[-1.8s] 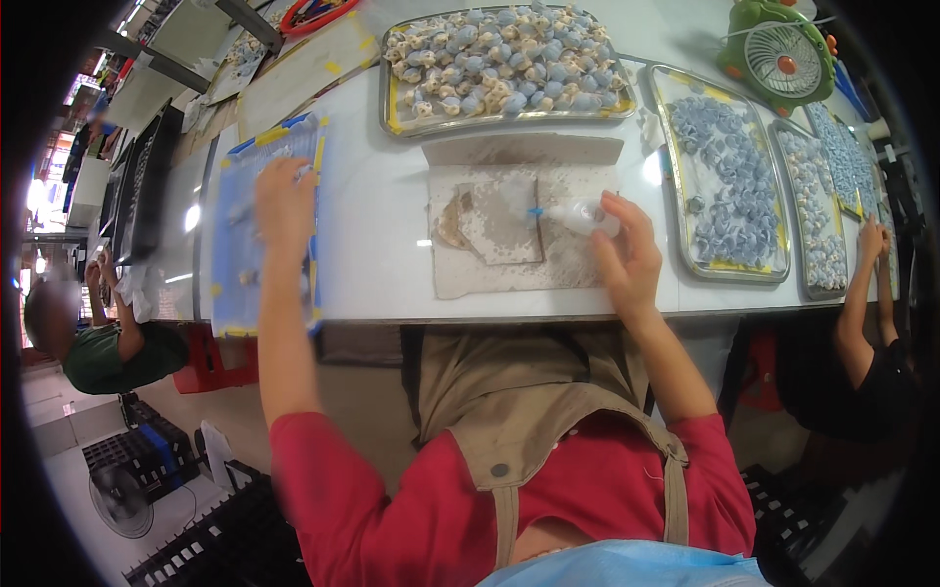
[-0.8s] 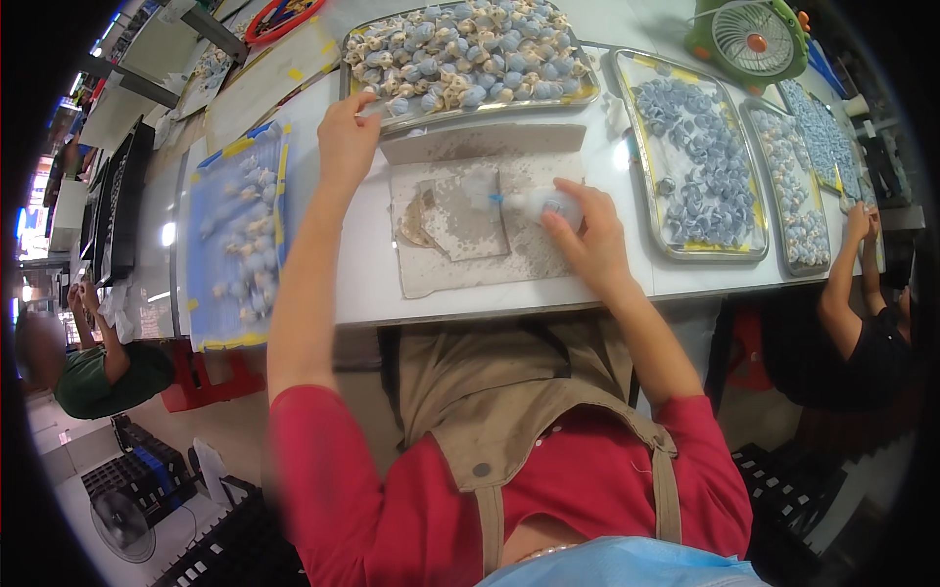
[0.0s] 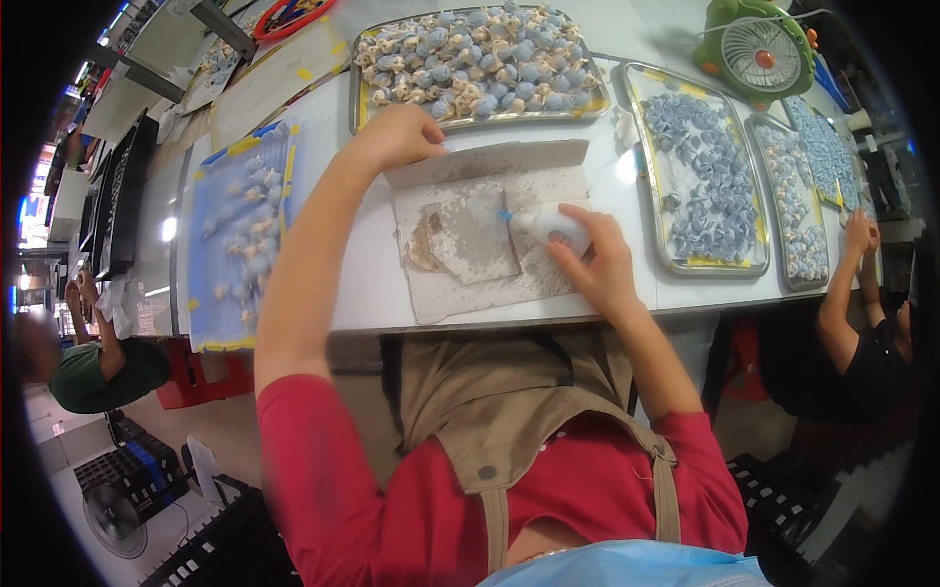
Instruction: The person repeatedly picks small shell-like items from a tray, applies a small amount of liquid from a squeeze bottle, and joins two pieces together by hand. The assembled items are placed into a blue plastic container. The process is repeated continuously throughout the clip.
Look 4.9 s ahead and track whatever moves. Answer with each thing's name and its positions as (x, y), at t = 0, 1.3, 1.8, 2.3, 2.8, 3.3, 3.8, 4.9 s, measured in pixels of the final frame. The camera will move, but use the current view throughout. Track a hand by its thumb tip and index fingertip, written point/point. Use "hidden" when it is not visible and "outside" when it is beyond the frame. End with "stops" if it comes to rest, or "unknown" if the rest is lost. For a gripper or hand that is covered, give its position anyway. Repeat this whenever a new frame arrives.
white squeeze bottle with blue nozzle: (552, 227) (565, 245) (570, 234) (594, 283) (606, 334) (592, 340) (602, 334) (551, 221)
small blue and cream figurine: hidden (447, 287) (468, 303) (511, 321) (512, 329) stops
left hand: (438, 153)/(434, 142) (450, 300)/(442, 269) (472, 318)/(470, 281) (510, 332)/(510, 301) (517, 346)/(512, 311) (517, 348)/(511, 312) (516, 346)/(508, 315) (503, 345)/(505, 313)
right hand: (558, 248)/(568, 211) (560, 258)/(573, 236) (563, 245)/(577, 224) (591, 294)/(602, 263) (587, 343)/(614, 313) (572, 346)/(601, 321) (584, 338)/(612, 315) (586, 212)/(591, 203)

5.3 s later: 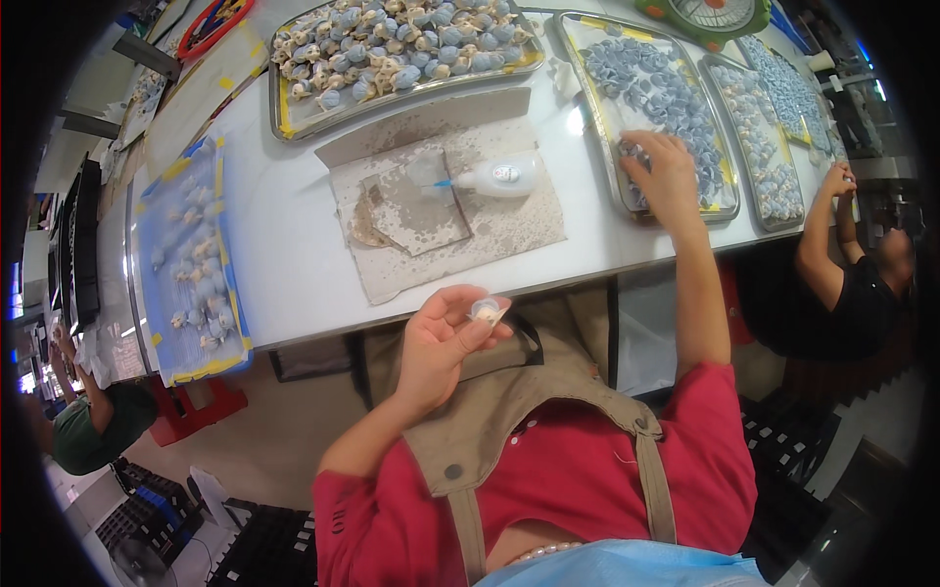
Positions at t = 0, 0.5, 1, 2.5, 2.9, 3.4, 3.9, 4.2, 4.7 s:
small blue and cream figurine: (486, 311) (490, 306) (469, 299) (473, 318) (477, 323) (490, 337) (486, 337) (478, 333) (482, 330)
small blue shell-like piece: (634, 153) (623, 163) (472, 293) (477, 315) (478, 319) (491, 334) (487, 336) (480, 332) (483, 327)
left hand: (483, 323)/(480, 292) (487, 320)/(484, 287) (471, 310)/(472, 275) (485, 334)/(479, 296) (485, 337)/(476, 293) (492, 357)/(492, 317) (490, 357)/(491, 322) (477, 352)/(479, 317) (482, 346)/(484, 312)
right hand: (632, 155)/(632, 135) (620, 180)/(621, 153) (493, 317)/(480, 296) (497, 332)/(496, 322) (502, 335)/(495, 297) (495, 359)/(465, 310) (492, 358)/(466, 310) (490, 351)/(456, 304) (499, 335)/(463, 299)

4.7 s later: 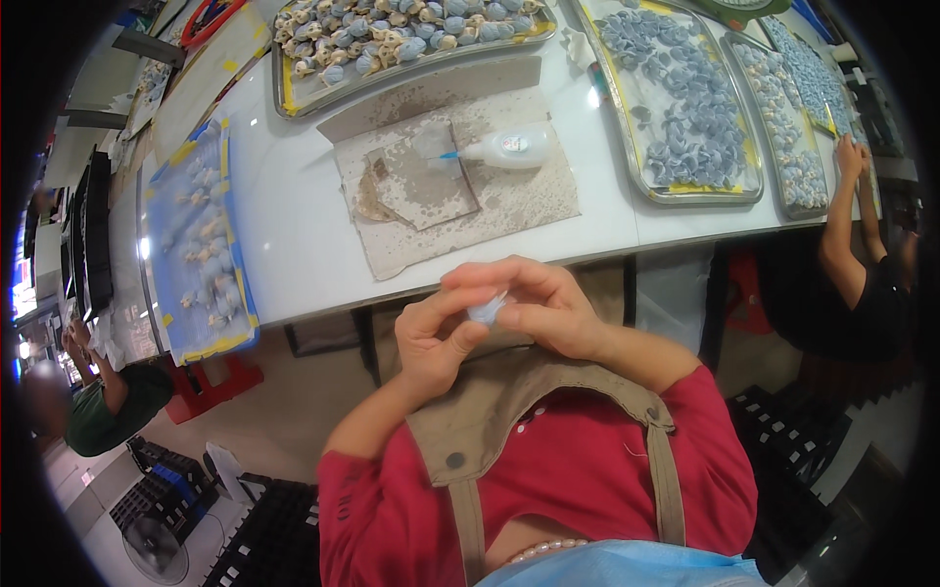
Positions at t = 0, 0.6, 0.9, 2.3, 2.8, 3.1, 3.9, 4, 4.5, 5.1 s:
white squeeze bottle with blue nozzle: (508, 147) (508, 147) (509, 150) (572, 285) (556, 297) (558, 291) (558, 216) (536, 182) (517, 154) (517, 154)
small blue and cream figurine: hidden hidden hidden (469, 288) (469, 291) (469, 289) (461, 284) (467, 291) (488, 287) (506, 286)
small blue shell-like piece: hidden hidden hidden hidden hidden hidden hidden hidden (675, 126) (549, 237)
left hand: (486, 326)/(489, 291) (216, 285)/(202, 277) (283, 123)/(282, 115) (483, 306)/(474, 263) (483, 309)/(473, 265) (482, 307)/(471, 267) (465, 300)/(461, 263) (463, 304)/(464, 266) (485, 303)/(489, 263) (500, 296)/(507, 263)
right hand: (503, 315)/(467, 278) (530, 157)/(523, 123) (530, 158)/(529, 123) (556, 293)/(584, 263) (538, 306)/(567, 275) (544, 297)/(572, 267) (548, 221)/(565, 201) (536, 184)/(549, 169) (659, 114)/(663, 104) (555, 248)/(549, 223)

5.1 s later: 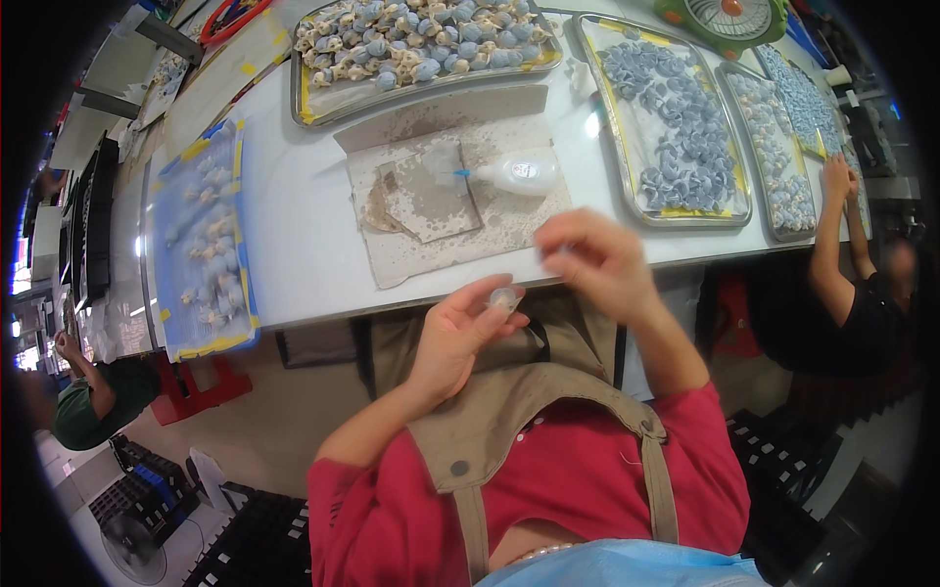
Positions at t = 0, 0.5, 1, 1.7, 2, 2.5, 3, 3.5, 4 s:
small blue and cream figurine: (504, 299) (481, 304) (485, 307) (508, 338) (507, 342) (488, 337) (496, 324) hidden hidden
small blue shell-like piece: (546, 252) (485, 298) (489, 304) (509, 335) (508, 340) (491, 335) (498, 323) hidden hidden
left hand: (499, 308)/(505, 278) (482, 314)/(485, 276) (490, 324)/(491, 290) (509, 353)/(513, 318) (511, 357)/(516, 326) (489, 356)/(492, 319) (488, 338)/(495, 304) (208, 243)/(199, 234) (363, 58)/(358, 40)
right hand: (552, 264)/(547, 240) (504, 316)/(504, 298) (516, 318)/(511, 308) (513, 359)/(484, 306) (517, 364)/(489, 312) (503, 351)/(467, 303) (509, 328)/(476, 288) (529, 192)/(532, 156) (539, 184)/(545, 152)

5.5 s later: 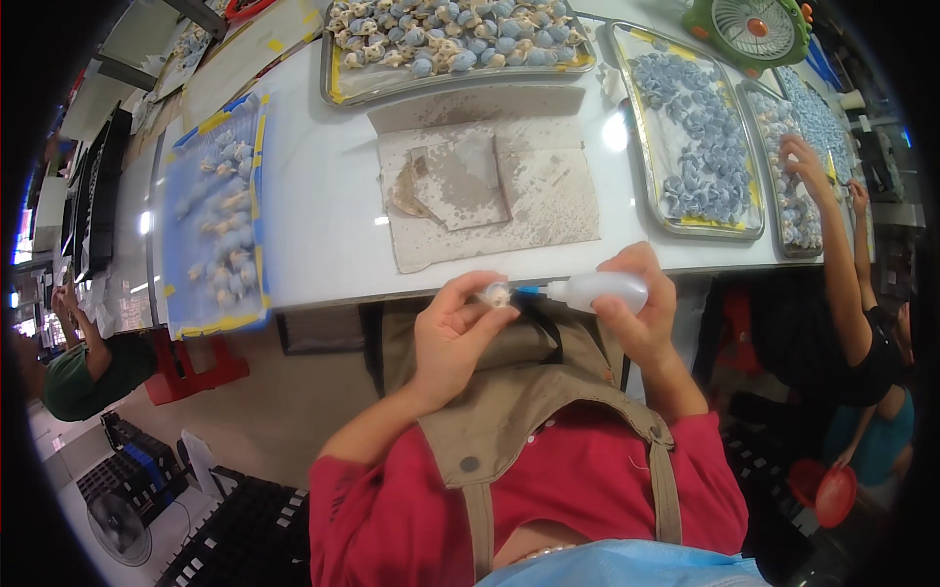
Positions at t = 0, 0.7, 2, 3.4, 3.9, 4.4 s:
white squeeze bottle with blue nozzle: (602, 291) (588, 305) (592, 237) (545, 171) stops
small blue shell-like piece: hidden hidden hidden (647, 157) (514, 292) (514, 298)
right hand: (589, 301)/(607, 272) (562, 313)/(597, 286) (576, 241)/(593, 225) (654, 171)/(657, 150) (530, 310)/(533, 290) (539, 317)/(535, 299)

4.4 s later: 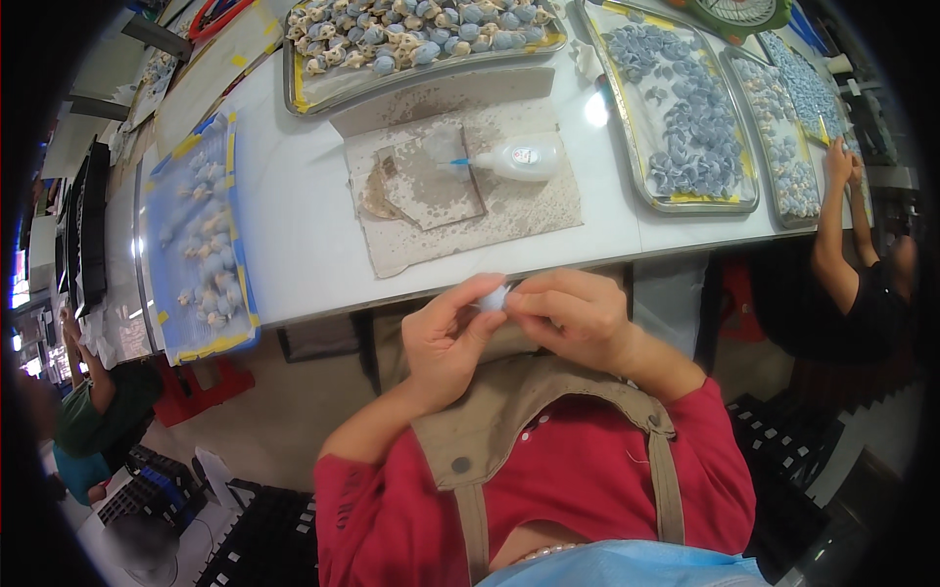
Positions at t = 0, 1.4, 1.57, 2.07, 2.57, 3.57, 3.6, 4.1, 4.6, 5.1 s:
white squeeze bottle with blue nozzle: (521, 158) (521, 158) (521, 158) (521, 158) (521, 158) (530, 180) (533, 183) (567, 198) (568, 192) (541, 188)
small blue shell-like piece: (496, 296) (497, 313) (501, 313) (484, 314) hidden hidden hidden hidden hidden hidden
small blue and cream figurine: hidden hidden hidden hidden hidden (439, 272) (446, 277) (462, 288) hidden hidden
small blue and cream figurine: hidden hidden hidden hidden hidden (449, 243) (466, 252) (541, 297) hidden hidden
left hand: (498, 319)/(495, 280) (499, 338)/(496, 291) (507, 339)/(500, 295) (491, 335)/(484, 299) (227, 212)/(219, 203) (435, 273)/(433, 242) (443, 277)/(442, 247) (472, 296)/(471, 270) (462, 302)/(467, 284) (473, 261)/(475, 243)
right hand: (525, 314)/(517, 297) (513, 329)/(479, 281) (515, 327)/(488, 286) (499, 328)/(469, 286) (557, 190)/(551, 171) (531, 199)/(542, 169) (534, 202)/(546, 173) (557, 216)/(577, 189) (559, 209)/(577, 183) (539, 203)/(546, 176)

